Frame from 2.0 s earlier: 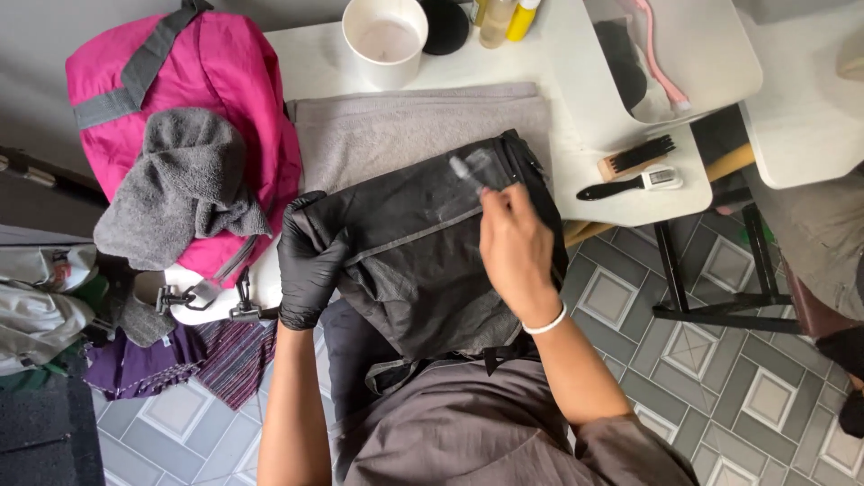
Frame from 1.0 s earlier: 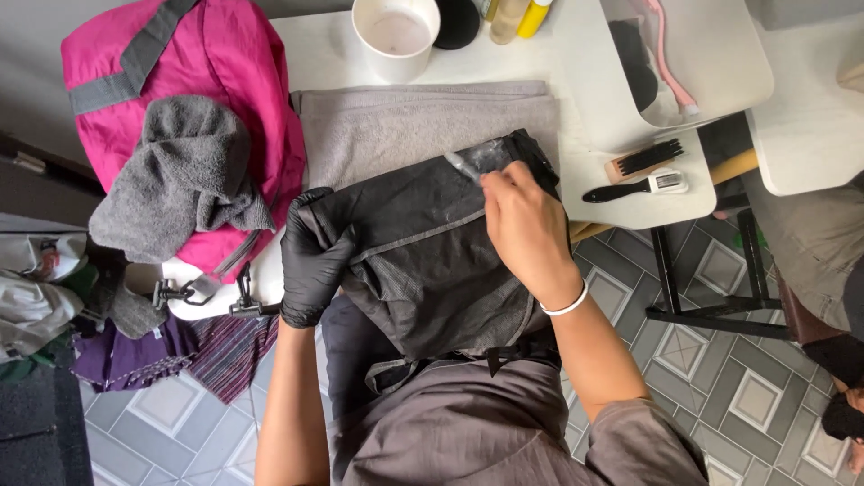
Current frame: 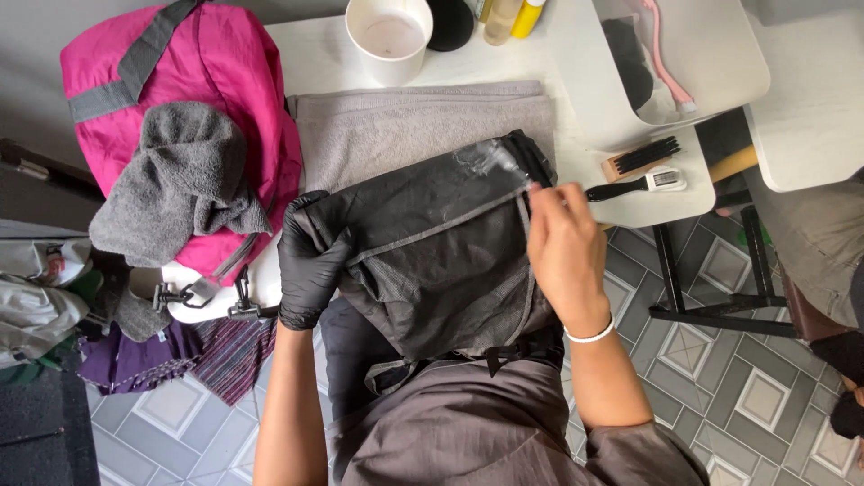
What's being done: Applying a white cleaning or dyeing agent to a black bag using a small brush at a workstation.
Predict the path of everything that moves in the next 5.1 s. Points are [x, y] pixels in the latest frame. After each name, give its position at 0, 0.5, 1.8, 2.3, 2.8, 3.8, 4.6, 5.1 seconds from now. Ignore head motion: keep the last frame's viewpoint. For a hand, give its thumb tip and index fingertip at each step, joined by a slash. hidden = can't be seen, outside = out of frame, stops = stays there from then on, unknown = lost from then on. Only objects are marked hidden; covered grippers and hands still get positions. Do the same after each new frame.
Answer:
small white toothbrush: [520, 174] [514, 162] [519, 194] [508, 215] [511, 203] [501, 181] [396, 28] [499, 139]
left hand: [341, 227]/[320, 211] [341, 230]/[320, 211] [339, 227]/[317, 207] [342, 227]/[320, 210] [345, 226]/[320, 220] [346, 223]/[321, 219] [342, 226]/[315, 245] [342, 221]/[324, 207]
right hand: [536, 201]/[529, 201] [532, 185]/[527, 182] [537, 217]/[532, 231] [527, 236]/[522, 244] [530, 227]/[526, 234] [523, 207]/[514, 196] [430, 19]/[417, 41] [526, 149]/[510, 139]

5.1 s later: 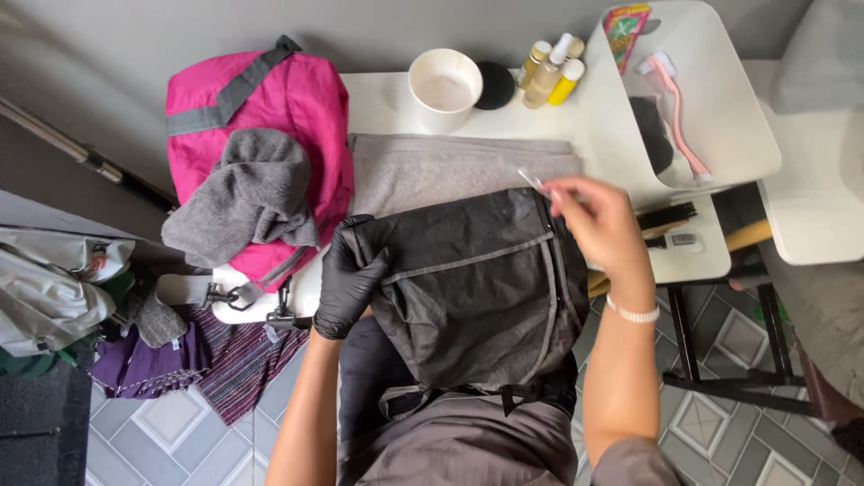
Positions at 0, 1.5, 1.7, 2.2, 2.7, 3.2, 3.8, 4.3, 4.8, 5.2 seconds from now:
small white toothbrush: [536, 185] [504, 220] [494, 220] [505, 228] [540, 236] [559, 234] [557, 244] [555, 210] [553, 198] [552, 201]
right hand: [560, 196]/[546, 186] [514, 244]/[509, 241] [507, 241]/[501, 242] [524, 249]/[515, 254] [554, 259]/[545, 261] [577, 264]/[568, 268] [577, 268]/[570, 268] [568, 232]/[566, 227] [567, 217]/[561, 213] [571, 220]/[563, 213]

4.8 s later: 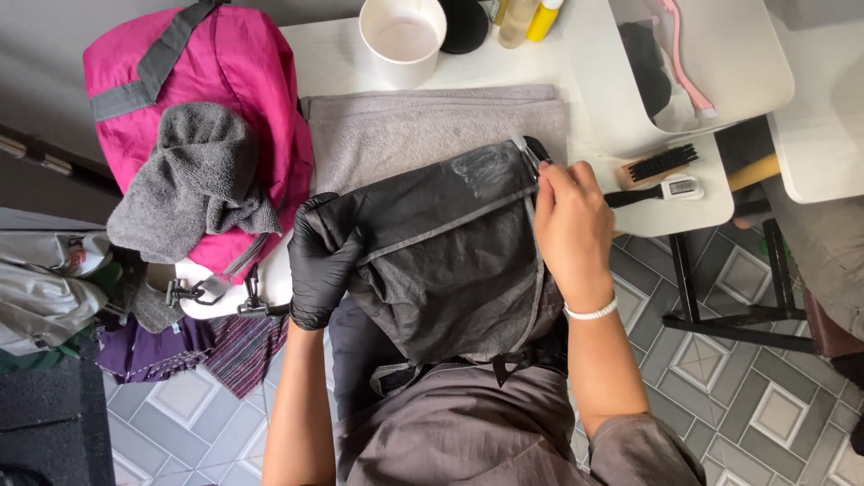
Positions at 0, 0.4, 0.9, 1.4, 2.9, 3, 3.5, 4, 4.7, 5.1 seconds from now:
small white toothbrush: [531, 157] [528, 162] [408, 34] [464, 91] [508, 194] [469, 210] [490, 180] [530, 178] [517, 187] [514, 224]
left hand: [349, 231]/[329, 214] [348, 228]/[325, 206] [355, 230]/[336, 218] [350, 227]/[332, 206] [348, 229]/[329, 213] [349, 228]/[329, 210] [349, 229]/[331, 212] [351, 230]/[331, 208] [350, 232]/[329, 215] [365, 221]/[322, 193]
right hand: [547, 177]/[541, 173] [549, 183]/[541, 175] [434, 33]/[428, 47] [499, 109]/[484, 109] [522, 222]/[514, 224] [482, 240]/[479, 238] [506, 207]/[498, 204] [547, 205]/[541, 200] [523, 219]/[513, 210] [529, 252]/[523, 259]

